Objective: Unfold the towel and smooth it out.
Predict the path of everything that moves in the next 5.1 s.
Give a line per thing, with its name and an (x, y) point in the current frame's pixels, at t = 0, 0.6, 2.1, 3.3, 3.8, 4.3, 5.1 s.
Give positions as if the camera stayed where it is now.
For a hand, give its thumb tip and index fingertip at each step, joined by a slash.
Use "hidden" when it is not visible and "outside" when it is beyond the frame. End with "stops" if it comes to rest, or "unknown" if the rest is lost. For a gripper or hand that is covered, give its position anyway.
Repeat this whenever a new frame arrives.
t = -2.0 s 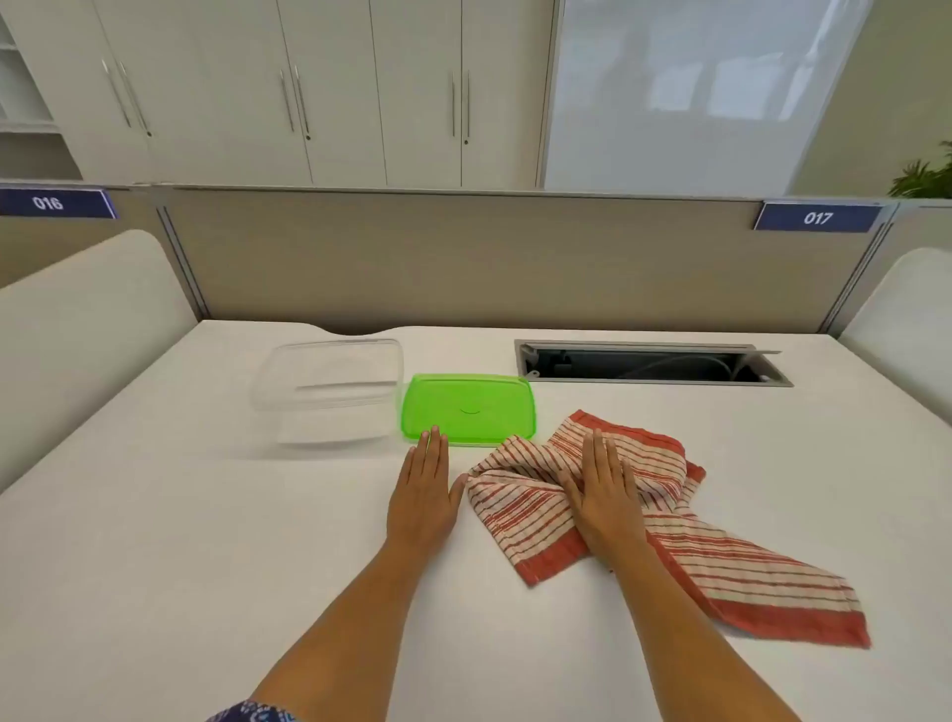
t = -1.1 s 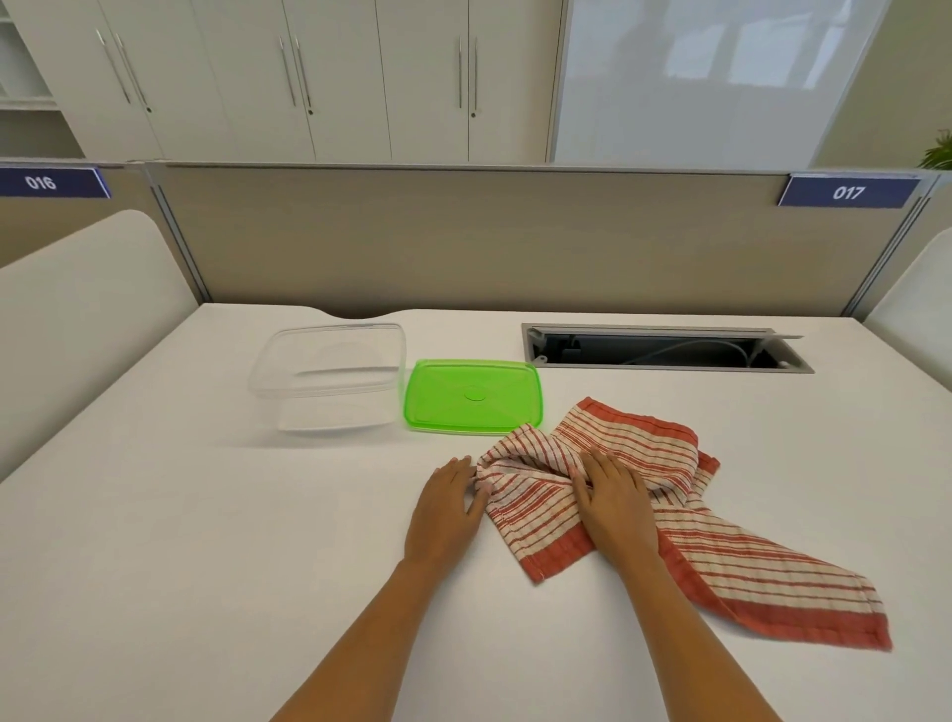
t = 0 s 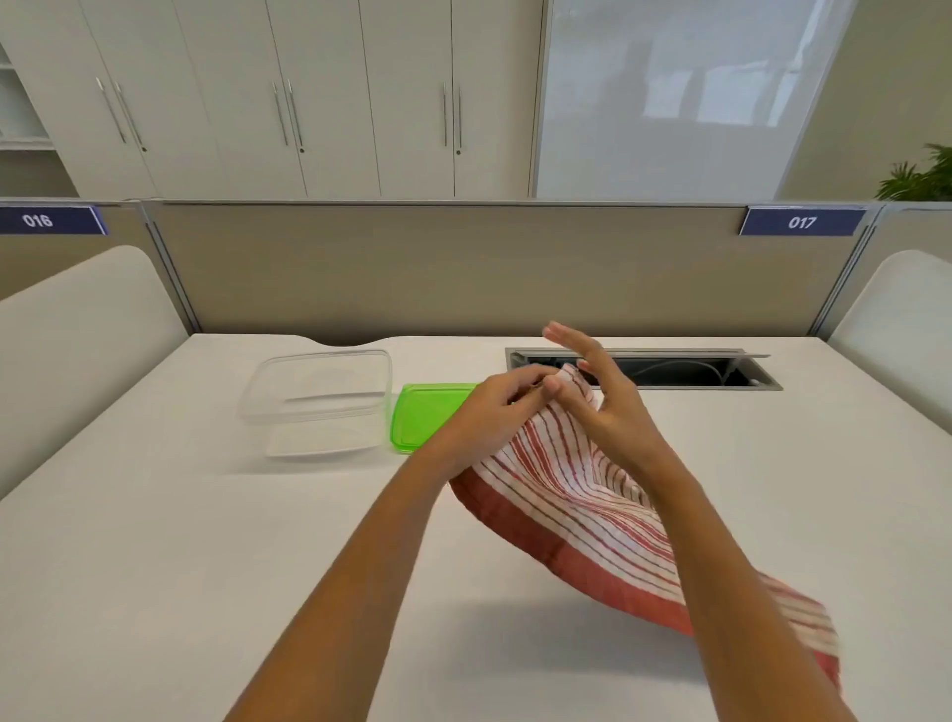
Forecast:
red and white striped towel: (610, 529) (525, 498) (505, 472) (505, 491) (477, 442) (499, 429) (520, 481)
left hand: (558, 382)/(578, 380) (468, 330)/(440, 326) (438, 295)/(447, 290) (489, 286)/(526, 288) (403, 225)/(420, 223) (353, 196)/(377, 190) (503, 241)/(509, 213)
right hand: (546, 375)/(547, 326) (599, 360)/(614, 367) (579, 309)/(592, 300) (512, 299)/(510, 284) (545, 350)/(550, 359) (658, 250)/(665, 235) (526, 221)/(539, 220)

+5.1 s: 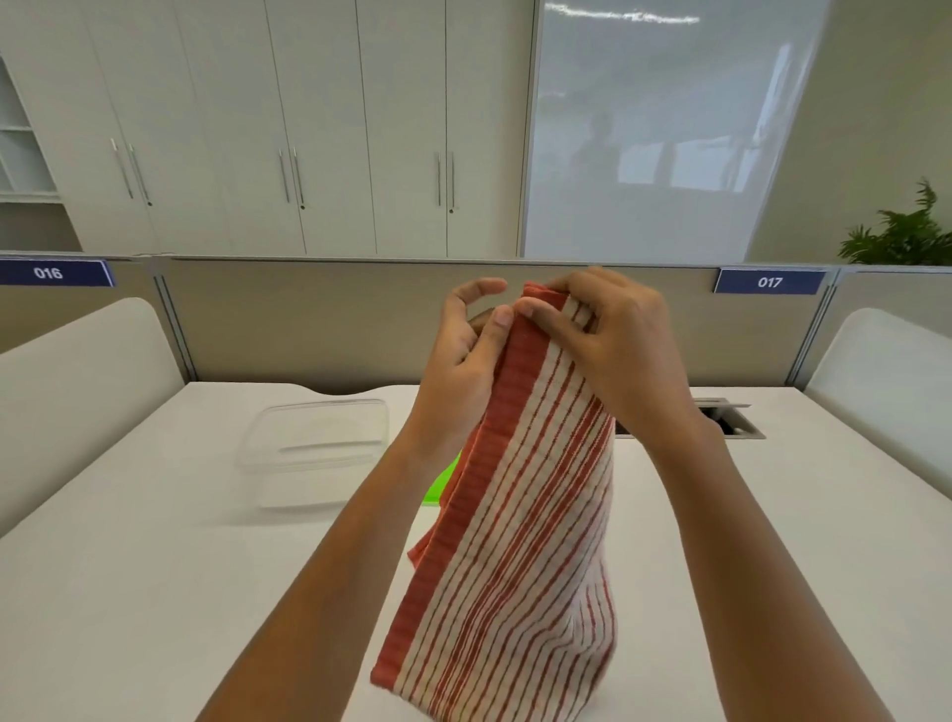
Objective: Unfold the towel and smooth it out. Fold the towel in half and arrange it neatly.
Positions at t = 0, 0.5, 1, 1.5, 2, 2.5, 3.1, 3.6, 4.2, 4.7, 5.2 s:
red and white striped towel: (521, 529) (608, 474) (627, 442) (551, 500) (521, 604) (523, 590) (524, 587) (504, 582) (480, 577) (442, 589) (436, 587)
left hand: (502, 307)/(507, 284) (533, 467)/(529, 457) (404, 463)/(414, 459) (320, 410)/(328, 405) (365, 529)/(345, 519) (362, 526)/(359, 507) (361, 540)/(365, 525) (446, 472)/(464, 491) (447, 485)/(450, 471) (370, 536)/(371, 528) (356, 531)/(363, 521)
right hand: (523, 292)/(533, 289) (642, 169)/(646, 173) (817, 200)/(812, 213) (788, 353)/(773, 360) (658, 546)/(669, 538) (671, 539)/(674, 534) (689, 555)/(690, 555) (560, 468)/(562, 460) (540, 513)/(536, 506) (501, 568)/(505, 535) (502, 574)/(499, 539)

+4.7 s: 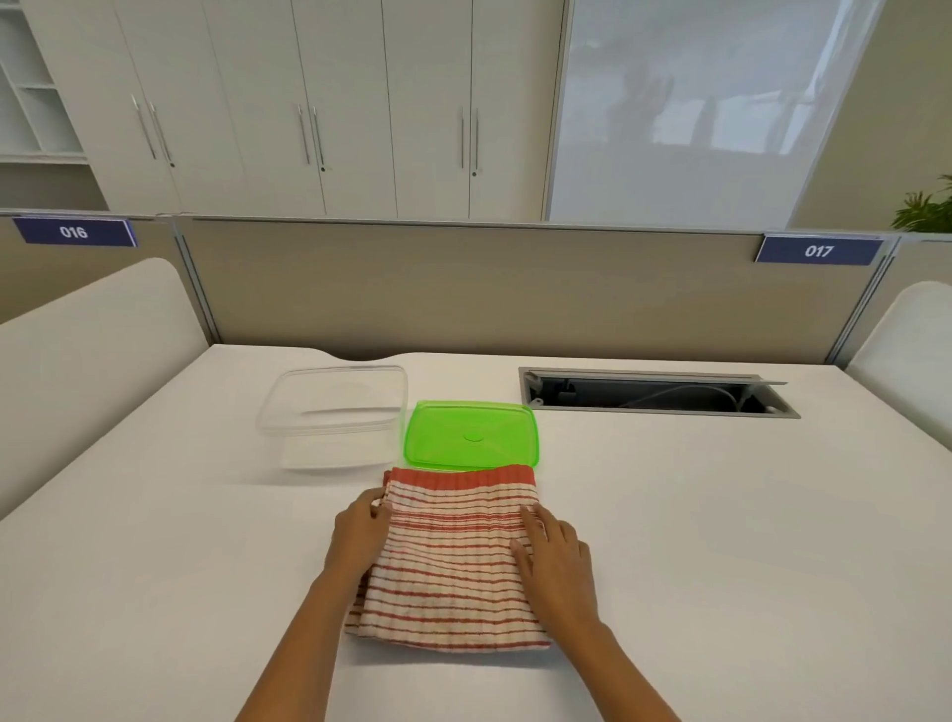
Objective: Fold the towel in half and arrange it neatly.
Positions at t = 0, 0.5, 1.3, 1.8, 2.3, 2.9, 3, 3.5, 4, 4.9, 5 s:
red and white striped towel: (458, 555) (453, 553) (468, 548) (482, 514) (528, 470) (517, 553) (517, 555) (517, 551) (521, 553) (529, 543) (529, 544)
left hand: (388, 501)/(389, 492) (374, 496)/(381, 486) (435, 467)/(432, 465) (497, 421)/(502, 409) (440, 410)/(448, 400) (443, 479)/(436, 476) (445, 490)/(440, 501) (441, 505)/(437, 509) (441, 539)/(437, 534) (447, 554)/(443, 560) (447, 548)/(442, 555)
right hand: (517, 538)/(522, 506) (519, 544)/(516, 509) (505, 495)/(521, 448) (540, 411)/(542, 414) (610, 408)/(607, 403) (575, 482)/(582, 469) (569, 500)/(583, 489) (584, 520)/(578, 522) (597, 521)/(597, 520) (614, 518)/(613, 517) (613, 517)/(614, 517)

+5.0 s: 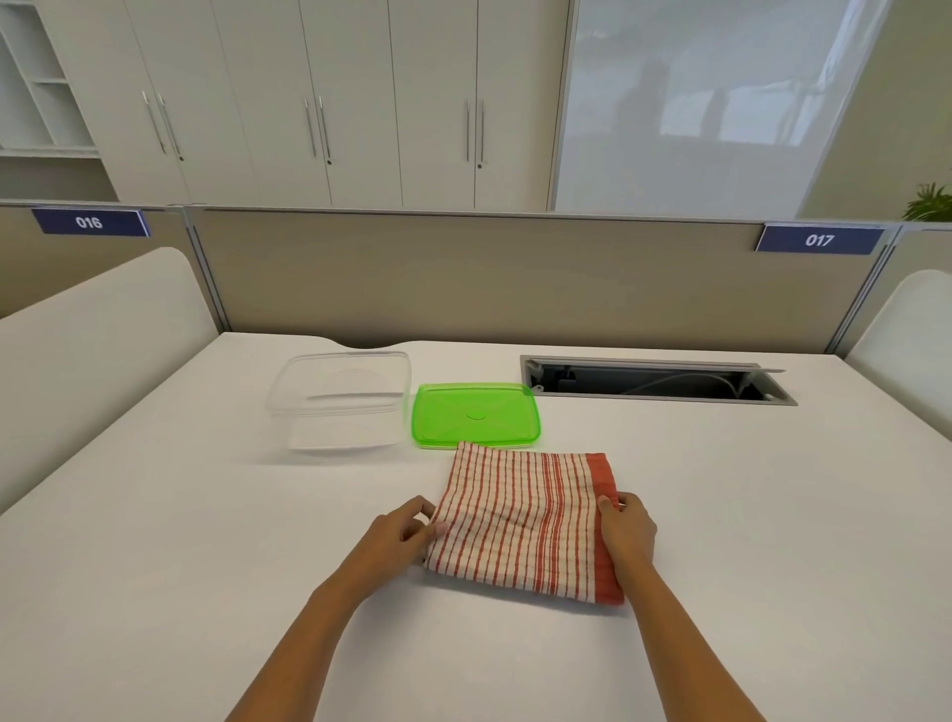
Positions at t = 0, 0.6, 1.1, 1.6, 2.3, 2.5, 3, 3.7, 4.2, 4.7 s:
red and white striped towel: (527, 521) (530, 521) (529, 524) (527, 525) (529, 527) (526, 526) (526, 523) (534, 530) (534, 481) (529, 513)
left hand: (447, 522)/(442, 529) (450, 574)/(450, 541) (442, 584)/(446, 565) (448, 578)/(423, 579) (463, 468)/(452, 460) (462, 450)/(469, 432) (497, 468)/(499, 460) (483, 458)/(470, 460) (476, 417)/(470, 408) (449, 488)/(453, 473)
right hand: (609, 497)/(610, 498) (607, 498)/(610, 494) (608, 498)/(610, 494) (610, 499)/(611, 497) (597, 489)/(607, 482) (601, 489)/(609, 481) (564, 478)/(573, 452) (584, 482)/(591, 482) (604, 434)/(607, 423) (621, 519)/(602, 498)

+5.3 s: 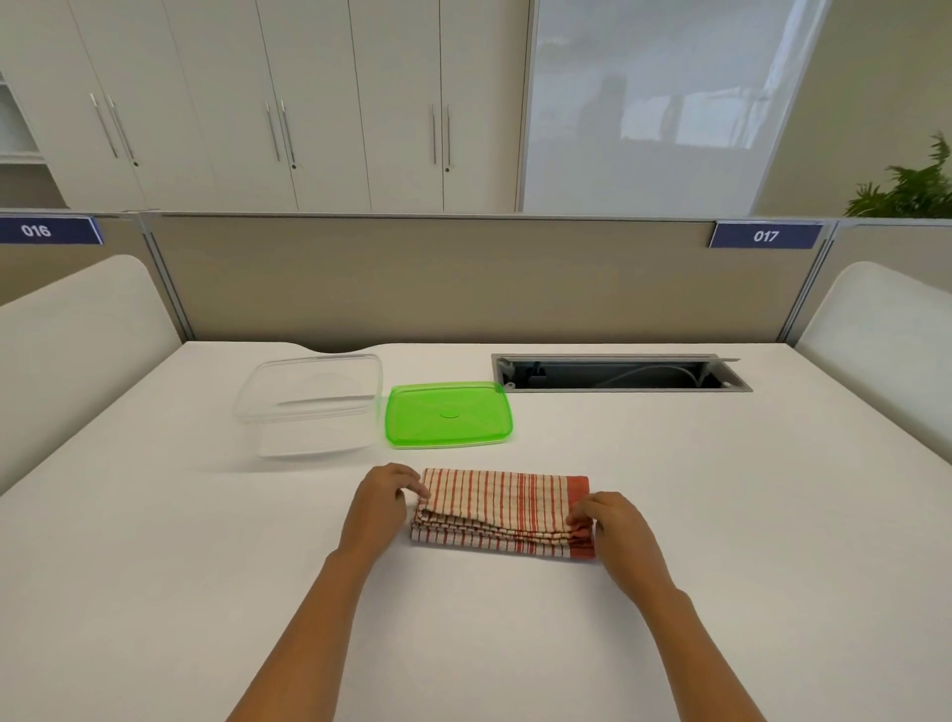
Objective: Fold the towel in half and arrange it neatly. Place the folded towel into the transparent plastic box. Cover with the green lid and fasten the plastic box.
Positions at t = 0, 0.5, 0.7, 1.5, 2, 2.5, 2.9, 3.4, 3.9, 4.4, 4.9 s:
red and white striped towel: (503, 512) (506, 511) (506, 513) (503, 491) (419, 414) (329, 373) (321, 403) (326, 405) (320, 399) stops
green plastic lid: (449, 414) (449, 414) (449, 414) (449, 414) (449, 414) (449, 414) (449, 414) (449, 414) (449, 410) (448, 370) (393, 353)
left hand: (389, 500)/(430, 499) (489, 492)/(483, 468) (466, 513)/(462, 505) (442, 477)/(425, 481) (342, 394)/(340, 403) (267, 354)/(272, 358) (266, 377)/(260, 368) (285, 379)/(282, 388) (300, 397)/(298, 388) (340, 360)/(336, 347) (327, 351)/(334, 353)
right hand: (597, 527)/(573, 523) (530, 511)/(536, 504) (545, 508)/(555, 493) (562, 478)/(569, 474) (483, 394)/(468, 403) (376, 351)/(375, 349) (371, 368)/(371, 360) (431, 390)/(423, 381) (458, 450)/(453, 445) (456, 354)/(451, 337) (435, 301)/(449, 268)

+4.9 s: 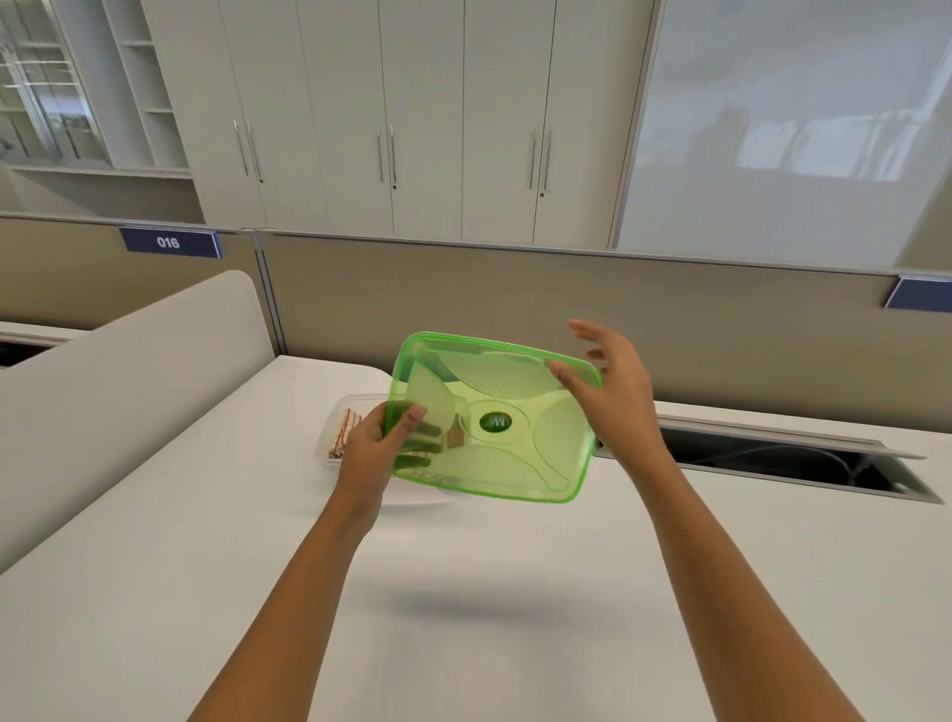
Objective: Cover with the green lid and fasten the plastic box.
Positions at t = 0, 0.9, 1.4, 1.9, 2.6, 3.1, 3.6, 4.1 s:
green plastic lid: (492, 418) (404, 430) stops
left hand: (418, 407)/(426, 410) (335, 419)/(332, 415) (324, 414)/(325, 405) (329, 412)/(334, 427) (340, 391)/(326, 412) (345, 392)/(324, 410) (342, 393)/(334, 405) (331, 390)/(339, 401)
right hand: (550, 363)/(569, 323) (461, 435)/(476, 418) (454, 429)/(457, 420) (465, 417)/(474, 413) (469, 398)/(461, 416) (471, 401)/(468, 411) stops

